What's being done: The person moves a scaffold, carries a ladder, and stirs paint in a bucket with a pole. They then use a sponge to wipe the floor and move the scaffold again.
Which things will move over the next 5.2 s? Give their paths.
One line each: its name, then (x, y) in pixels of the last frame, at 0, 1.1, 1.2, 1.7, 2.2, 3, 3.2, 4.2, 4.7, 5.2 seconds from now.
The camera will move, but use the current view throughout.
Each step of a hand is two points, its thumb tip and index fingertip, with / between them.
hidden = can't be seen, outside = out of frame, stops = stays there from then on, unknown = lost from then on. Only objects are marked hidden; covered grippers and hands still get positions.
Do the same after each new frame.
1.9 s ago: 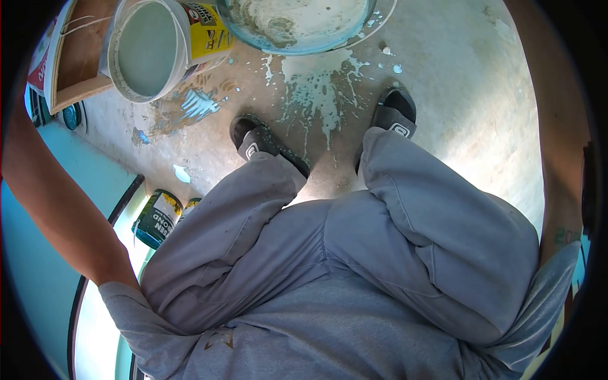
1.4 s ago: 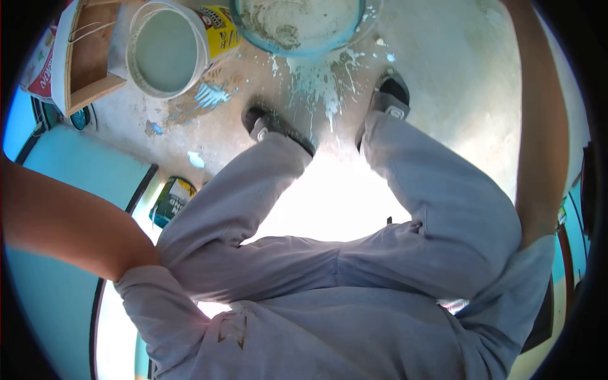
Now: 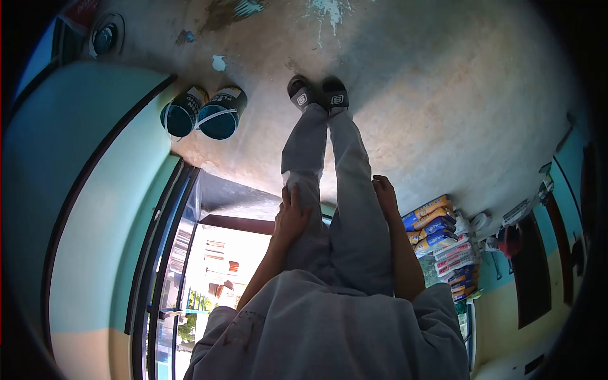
left hand: (310, 208)/(293, 184) (294, 200)/(280, 176) (294, 199)/(279, 174) (296, 195)/(280, 171) (312, 203)/(297, 176) (390, 217)/(375, 207) (406, 217)/(394, 205) (457, 247)/(455, 237) (505, 225)/(502, 221) (530, 199)/(528, 198)
right hand: (375, 181)/(375, 176) (366, 186)/(366, 183) (367, 188)/(368, 185) (372, 180)/(370, 176) (396, 199)/(396, 194) (426, 232)/(417, 222) (411, 243)/(399, 237) (411, 274)/(408, 270) (458, 261)/(453, 257) (506, 239)/(502, 237)

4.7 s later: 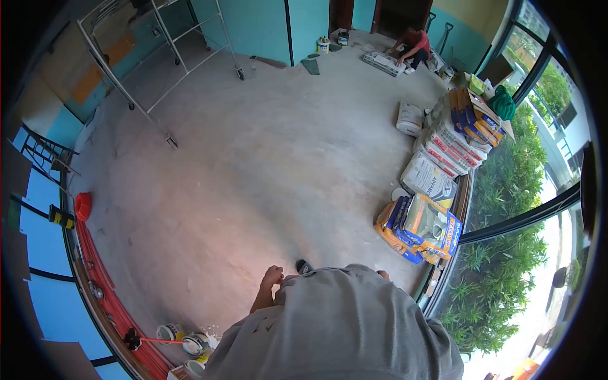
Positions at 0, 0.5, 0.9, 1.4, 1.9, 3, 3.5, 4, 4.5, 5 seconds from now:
green sponge: (313, 56) (313, 56) (313, 56) (313, 56) (313, 56) hidden (311, 64) (309, 74) (309, 73) (307, 68)
left hand: (282, 268)/(281, 272) (253, 241)/(254, 242) (252, 175)/(254, 177) (255, 110)/(255, 113) (280, 45)/(280, 47) (309, 48)/(310, 50) (307, 54)/(307, 55) stops
right hand: (375, 270)/(376, 273) (331, 199)/(337, 200) (318, 131)/(321, 133) (319, 101)/(322, 105) (328, 80)/(329, 83) (313, 56)/(315, 54) (310, 64)/(312, 62) (308, 73)/(308, 74) (308, 72)/(309, 72) (308, 67)/(308, 68)

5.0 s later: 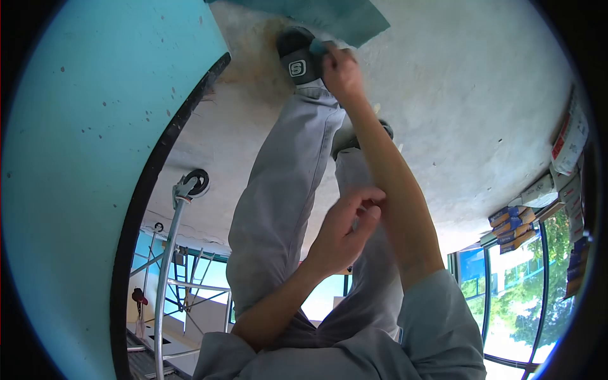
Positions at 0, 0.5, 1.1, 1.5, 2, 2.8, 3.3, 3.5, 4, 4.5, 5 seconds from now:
green sponge: (321, 49) (329, 61) (371, 99) (404, 135) (393, 156) (374, 165) (404, 190) (428, 204) (438, 291) (407, 354) (446, 334)
left hand: (376, 210)/(381, 197) (367, 199)/(374, 189) (397, 219)/(401, 207) (402, 253)/(403, 238) (404, 256)/(404, 243) (400, 253)/(400, 244) (389, 241)/(388, 233) (394, 241)/(392, 230) (411, 309)/(407, 282) (404, 359)/(409, 350) (456, 330)/(457, 325)
right hand: (331, 61)/(327, 48) (327, 71)/(324, 59) (376, 106)/(373, 97) (395, 135)/(395, 126) (374, 142)/(375, 139) (353, 153)/(355, 150) (393, 170)/(394, 168) (435, 195)/(432, 188) (449, 298)/(456, 280) (410, 351)/(413, 336) (399, 315)/(395, 308)

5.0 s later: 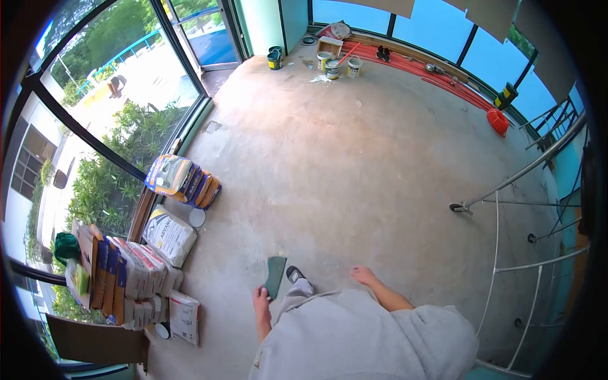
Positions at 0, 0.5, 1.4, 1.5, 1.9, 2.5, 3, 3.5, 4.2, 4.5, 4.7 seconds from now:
green sponge: (275, 276) (254, 136) (283, 37) (288, 34) (302, 41) (315, 43) (326, 45) (327, 45) (327, 44) (326, 48) (322, 50)
orange stirring pole: (344, 57) (344, 57) (344, 57) (344, 57) (344, 57) (344, 57) (344, 49) (341, 40) (343, 36) stops
left hand: (264, 288)/(265, 285) (241, 139)/(245, 137) (287, 32)/(289, 33) (293, 30)/(294, 31) (301, 39)/(302, 42) (311, 47)/(311, 49) (320, 49)/(321, 51) stops
right hand: (349, 273)/(353, 268) (351, 204)/(352, 208) (343, 66)/(343, 70) (346, 66)/(345, 69) (340, 54)/(340, 56) (336, 66)/(337, 69) (334, 58)/(335, 58) (337, 52)/(337, 52) (341, 49)/(341, 49) (340, 48)/(343, 51) (334, 43)/(335, 48)

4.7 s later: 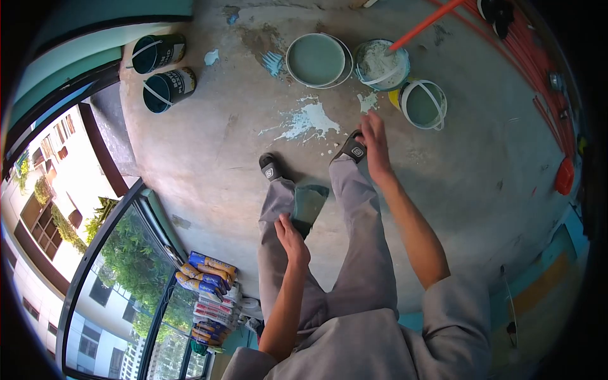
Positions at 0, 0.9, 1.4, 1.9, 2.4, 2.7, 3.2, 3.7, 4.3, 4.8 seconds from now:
green sponge: (307, 208) (383, 92) (352, 101) (336, 128) (350, 155) (348, 154) (337, 145) (349, 150) (322, 117) (284, 97)
left hand: (280, 216)/(289, 215) (223, 180)/(223, 168) (246, 191)/(241, 172) (230, 208)/(226, 192) (220, 217)/(218, 199) (221, 215)/(219, 196) (224, 213)/(223, 195) (226, 210)/(224, 192) (217, 208)/(212, 190) (217, 212)/(213, 195)
right hand: (366, 123)/(368, 113) (382, 106)/(386, 96) (356, 111)/(354, 103) (337, 138)/(343, 129) (345, 160)/(356, 156) (343, 159)/(354, 156) (332, 151)/(341, 147) (344, 156)/(354, 153) (316, 127)/(325, 119) (285, 108)/(291, 98)

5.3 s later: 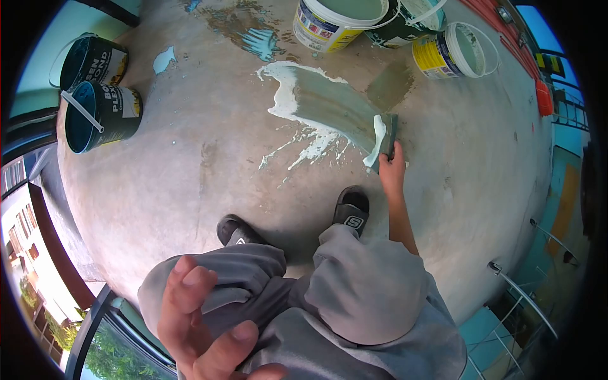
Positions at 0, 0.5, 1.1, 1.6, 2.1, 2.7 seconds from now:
green sponge: (384, 142) (343, 128) (350, 124) (363, 85) (273, 58) (236, 70)
left hand: (288, 374)/(250, 326) (272, 366)/(220, 310) outside/(234, 342) outside/(219, 339) outside/(195, 352) outside/(185, 330)
right hand: (383, 155)/(392, 143) (338, 148)/(347, 131) (343, 137)/(354, 125) (364, 102)/(373, 84) (293, 73)/(288, 53) (260, 73)/(245, 66)

